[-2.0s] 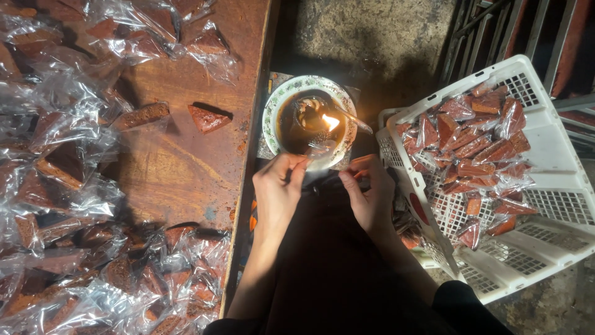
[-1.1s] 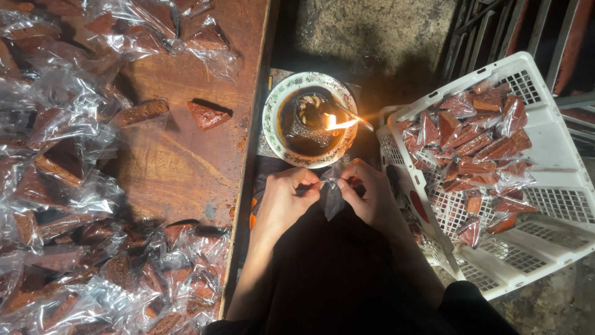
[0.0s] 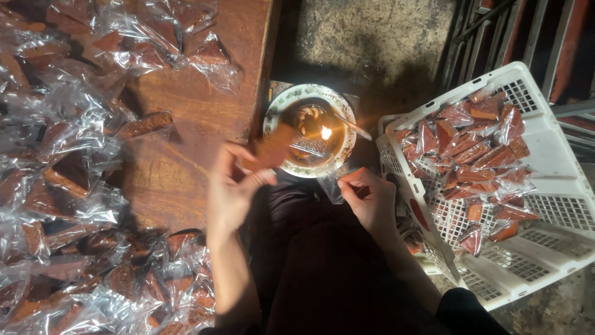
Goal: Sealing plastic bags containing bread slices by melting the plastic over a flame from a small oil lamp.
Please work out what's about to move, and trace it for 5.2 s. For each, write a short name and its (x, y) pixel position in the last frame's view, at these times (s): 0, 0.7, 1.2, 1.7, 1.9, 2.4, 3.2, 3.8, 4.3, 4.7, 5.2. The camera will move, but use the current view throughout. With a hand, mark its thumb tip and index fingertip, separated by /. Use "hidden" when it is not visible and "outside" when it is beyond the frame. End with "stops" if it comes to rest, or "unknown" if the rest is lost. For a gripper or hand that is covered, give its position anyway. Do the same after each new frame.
triangular brown bread slice: (271, 149) (325, 193) (322, 183) (330, 179) (353, 187) (340, 183) (331, 180) (331, 192) (327, 190) (330, 177) (338, 185)
clear plastic bag: (332, 184) (336, 175) (340, 182) (342, 180) (355, 184) (340, 182) (332, 178) (331, 190) (329, 182) (330, 172) (339, 185)
left hand: (276, 172)/(250, 157) (317, 195)/(311, 185) (327, 186)/(306, 183) (342, 193)/(335, 194) (346, 200)/(348, 199) (347, 197)/(330, 199) (325, 184)/(328, 174) (327, 198)/(319, 211) (332, 169)/(337, 179) (332, 146)/(336, 154) (343, 188)/(333, 195)
right hand: (340, 184)/(342, 181) (350, 183)/(346, 181) (341, 196)/(341, 196) (347, 201)/(347, 204) (359, 186)/(362, 197) (354, 183)/(355, 154) (342, 178)/(351, 179) (326, 197)/(331, 176) (322, 192)/(321, 194) (342, 183)/(327, 187) (346, 181)/(343, 180)

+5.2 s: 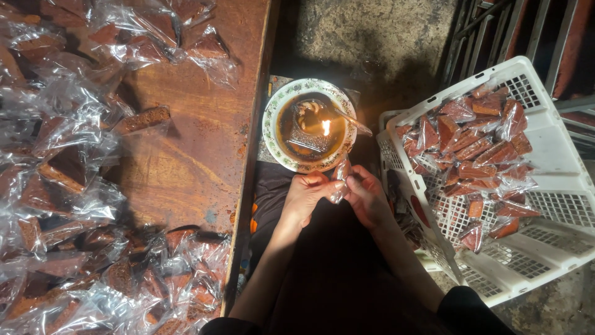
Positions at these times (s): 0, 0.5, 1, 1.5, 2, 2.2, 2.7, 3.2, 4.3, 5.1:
triangular brown bread slice: (340, 181) (483, 167) hidden hidden hidden hidden hidden hidden hidden hidden
clear plastic bag: (340, 181) (485, 167) hidden hidden hidden hidden hidden hidden hidden hidden
bagged brown bread slice: (143, 120) (152, 108) (188, 111) (329, 171) (331, 175) (331, 175) (331, 183) (329, 175) (444, 152) hidden
bagged brown bread slice: (208, 46) (208, 46) (208, 46) (208, 46) (208, 46) (208, 46) (208, 46) (208, 46) (208, 46) (298, 113)
left hand: (345, 185)/(334, 192) (172, 116)/(172, 104) (209, 120)/(203, 107) (296, 160)/(288, 140) (315, 177)/(319, 162) (313, 170)/(311, 177) (328, 185)/(321, 201) (331, 157)/(332, 159) (265, 102)/(269, 121) (280, 137)/(291, 140)
right hand: (348, 178)/(344, 177) (484, 165)/(467, 150) (388, 161)/(371, 150) (341, 171)/(342, 162) (341, 172)/(347, 174) (351, 167)/(357, 174) (326, 185)/(328, 166) (326, 170)/(318, 175) (456, 157)/(436, 142) (376, 164)/(341, 147)

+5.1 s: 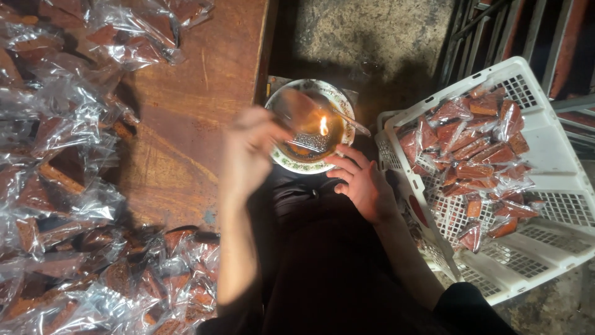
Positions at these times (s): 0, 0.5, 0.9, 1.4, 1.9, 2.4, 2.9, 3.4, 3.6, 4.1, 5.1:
bagged brown bread slice: (297, 112) (334, 170) (334, 173) (348, 162) (333, 166) (329, 169) (342, 187) (515, 164) (529, 169) stops
bagged brown bread slice: (142, 49) (142, 49) (142, 49) (142, 49) (142, 49) (142, 49) (142, 49) (146, 50) (147, 58) (292, 164) (349, 154)
left hand: (279, 136)/(291, 139) (324, 164)/(308, 139) (312, 178)/(317, 188) (317, 180)/(320, 198) (297, 160)/(288, 164) (329, 142)/(331, 156) (346, 193)/(328, 194) (138, 84)/(138, 42) (146, 72)/(152, 71) (281, 156)/(290, 150) (331, 173)/(334, 183)
right hand: (375, 163)/(340, 147) (341, 174)/(345, 152) (343, 172)/(347, 163) (356, 156)/(360, 166) (328, 178)/(331, 171) (343, 174)/(325, 180) (344, 184)/(349, 183) (504, 176)/(486, 155) (458, 162)/(447, 166) (327, 186)/(345, 131) (350, 163)/(350, 154)

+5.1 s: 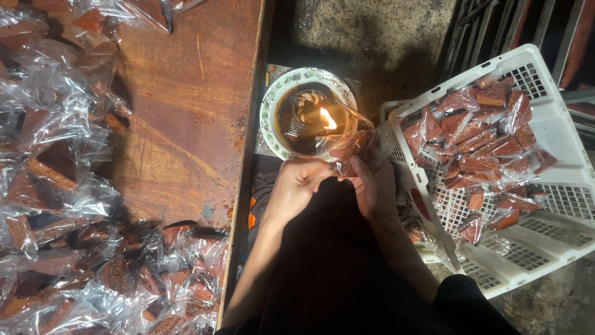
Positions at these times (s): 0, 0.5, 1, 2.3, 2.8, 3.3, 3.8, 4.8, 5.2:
bagged brown bread slice: (353, 151) (215, 201) (337, 185) (332, 176) (328, 170) (343, 171) (442, 157) hidden hidden
left hand: (333, 169)/(336, 180) (234, 180)/(244, 196) (319, 166)/(319, 174) (317, 179)/(306, 185) (328, 143)/(333, 153) (342, 165)/(335, 171) (174, 88)/(176, 101) (179, 83)/(178, 82) (144, 92)/(138, 79)
right hand: (352, 158)/(352, 148) (375, 174)/(327, 166) (334, 212)/(331, 179) (325, 183)/(330, 161) (343, 171)/(327, 176) (358, 164)/(348, 167) (456, 153)/(451, 154) (463, 157)/(432, 138) (443, 156)/(414, 146)

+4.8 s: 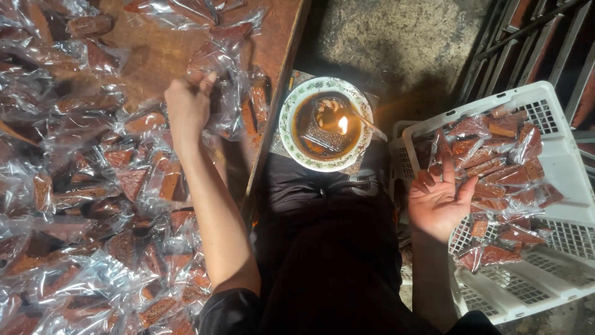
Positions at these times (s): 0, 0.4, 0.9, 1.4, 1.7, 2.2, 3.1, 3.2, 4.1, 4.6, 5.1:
clear plastic bag: hidden hidden hidden (129, 54) (223, 54) (367, 151) (395, 145) (393, 147) (365, 139) (382, 162) (345, 168)
triangular brown bread slice: (248, 116) (248, 116) (248, 116) (248, 116) (248, 116) (248, 116) (242, 117) (253, 129) (359, 152) (385, 157) (353, 176)
left hand: (215, 75)/(214, 74) (182, 79)/(180, 66) (249, 95)/(206, 82) (158, 72)/(161, 61) (197, 46)/(213, 39) (318, 134)/(322, 127) (265, 124)/(228, 105) (275, 137)/(252, 114) (355, 169)/(346, 158) (369, 163)/(366, 177) (333, 153)/(332, 139)
right hand: (475, 177)/(447, 155) (455, 174)/(428, 161) (453, 173)/(429, 166) (452, 175)/(428, 167) (419, 167)/(396, 162) (374, 161)/(371, 167) (399, 152)/(394, 161) (398, 151)/(394, 160) (367, 163)/(371, 157) (338, 191)/(350, 168) (364, 176)/(371, 170)

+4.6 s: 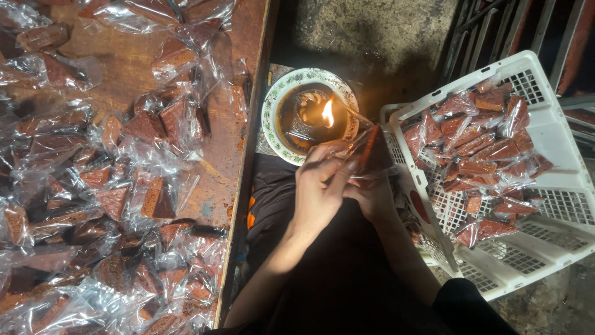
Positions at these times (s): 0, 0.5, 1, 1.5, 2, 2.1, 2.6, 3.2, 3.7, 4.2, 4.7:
clear plastic bag: (369, 156) (332, 166) (337, 169) (333, 173) (330, 160) (332, 158) (349, 171) hidden hidden hidden hidden
triangular brown bread slice: (372, 151) (341, 174) (341, 171) (336, 174) (331, 168) (332, 166) (350, 171) hidden hidden hidden hidden
bagged brown bread slice: (238, 100) (238, 100) (238, 100) (238, 100) (238, 100) (238, 100) (238, 100) (236, 91) (315, 141) (316, 174) (339, 166)
clear plastic bag: hidden hidden hidden hidden hidden hidden hidden hidden (273, 114) (303, 171) (221, 153)
left hand: (356, 161)/(353, 176) (317, 155)/(313, 141) (317, 162)/(311, 173) (326, 178)/(311, 190) (329, 142)/(331, 150) (331, 140)/(333, 147) (354, 173)/(346, 183) (243, 96)/(237, 86) (318, 146)/(304, 139) (286, 164)/(295, 156) (224, 159)/(214, 170)
right hand: (328, 189)/(338, 163) (353, 171)/(359, 163) (361, 160)/(370, 166) (329, 178)/(334, 161) (344, 164)/(324, 171) (345, 166)/(327, 175) (357, 164)/(351, 158) (476, 166)/(434, 133) (340, 169)/(336, 132) (335, 172)/(330, 153) (356, 170)/(340, 153)

